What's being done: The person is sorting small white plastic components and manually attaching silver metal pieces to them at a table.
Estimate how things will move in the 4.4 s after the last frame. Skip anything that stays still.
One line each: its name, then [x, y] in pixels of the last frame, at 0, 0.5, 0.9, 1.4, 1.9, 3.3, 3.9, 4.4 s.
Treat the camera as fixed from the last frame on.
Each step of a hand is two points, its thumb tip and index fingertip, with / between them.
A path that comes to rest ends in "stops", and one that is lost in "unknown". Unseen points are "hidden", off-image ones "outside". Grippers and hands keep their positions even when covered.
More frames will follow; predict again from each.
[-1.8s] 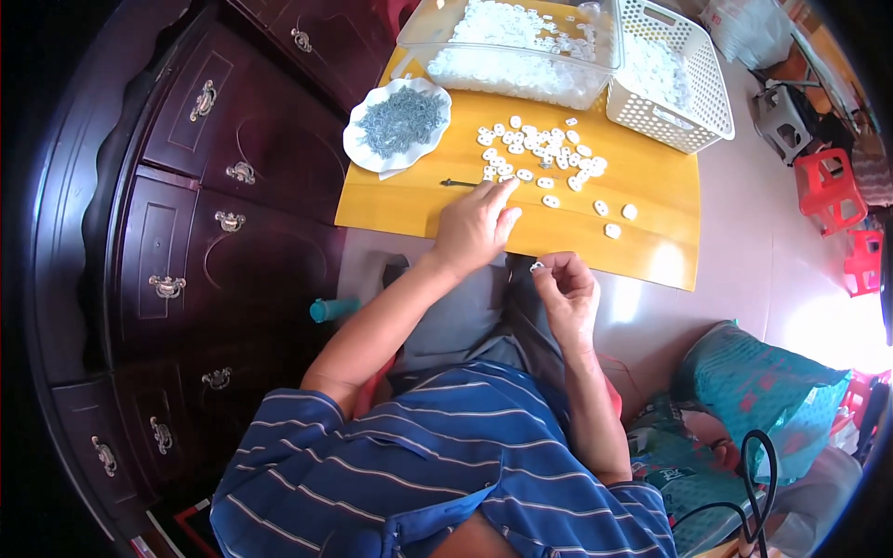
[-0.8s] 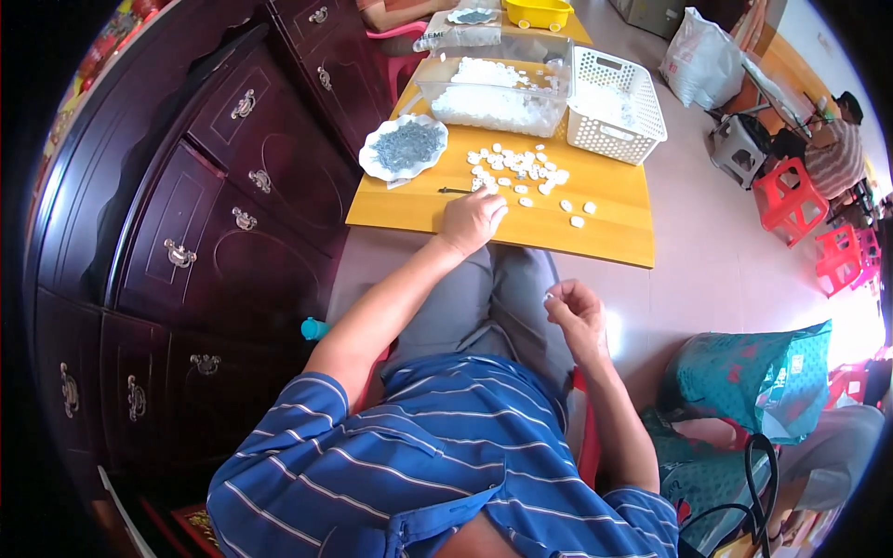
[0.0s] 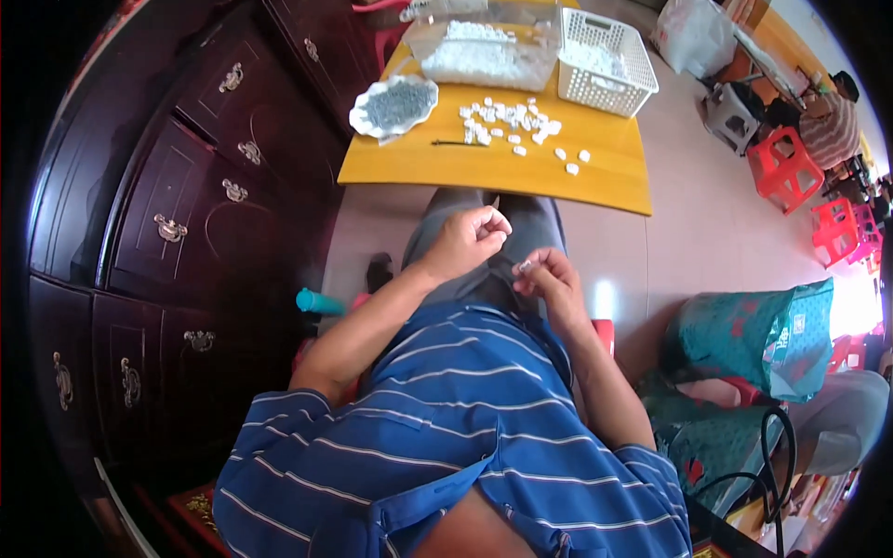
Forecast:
white oval plastic piece with holes: [520, 151] [520, 151] [520, 151] [520, 151] [520, 151] [515, 155] [501, 223] [511, 246]
left hand: [501, 234]/[504, 230] [513, 258]/[518, 255] [515, 259]/[520, 251] [515, 259]/[519, 244] [517, 251]/[521, 236] [516, 162]/[512, 159] [504, 230]/[507, 218] [515, 260]/[518, 243]
right hand: [530, 265]/[525, 265] [527, 267]/[525, 260] [526, 266]/[524, 261] [523, 266]/[525, 264] [530, 259]/[529, 255] stops

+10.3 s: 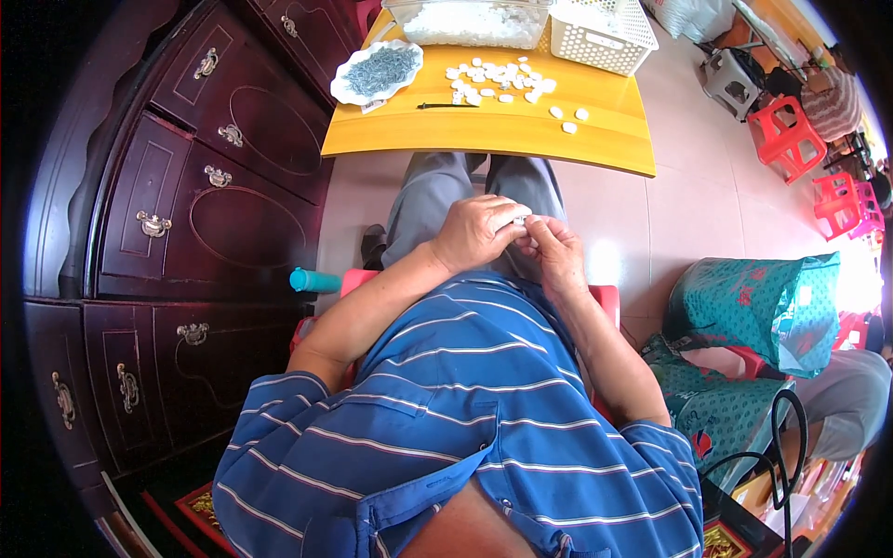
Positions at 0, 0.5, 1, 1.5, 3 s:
left hand: [525, 226]/[526, 214] [525, 224]/[527, 213] [525, 223]/[528, 213] [524, 227]/[529, 213] [508, 237]/[499, 237]
right hand: [532, 219]/[522, 223] [534, 218]/[524, 223] [534, 217]/[523, 222] [534, 218]/[527, 223] [622, 98]/[629, 72]

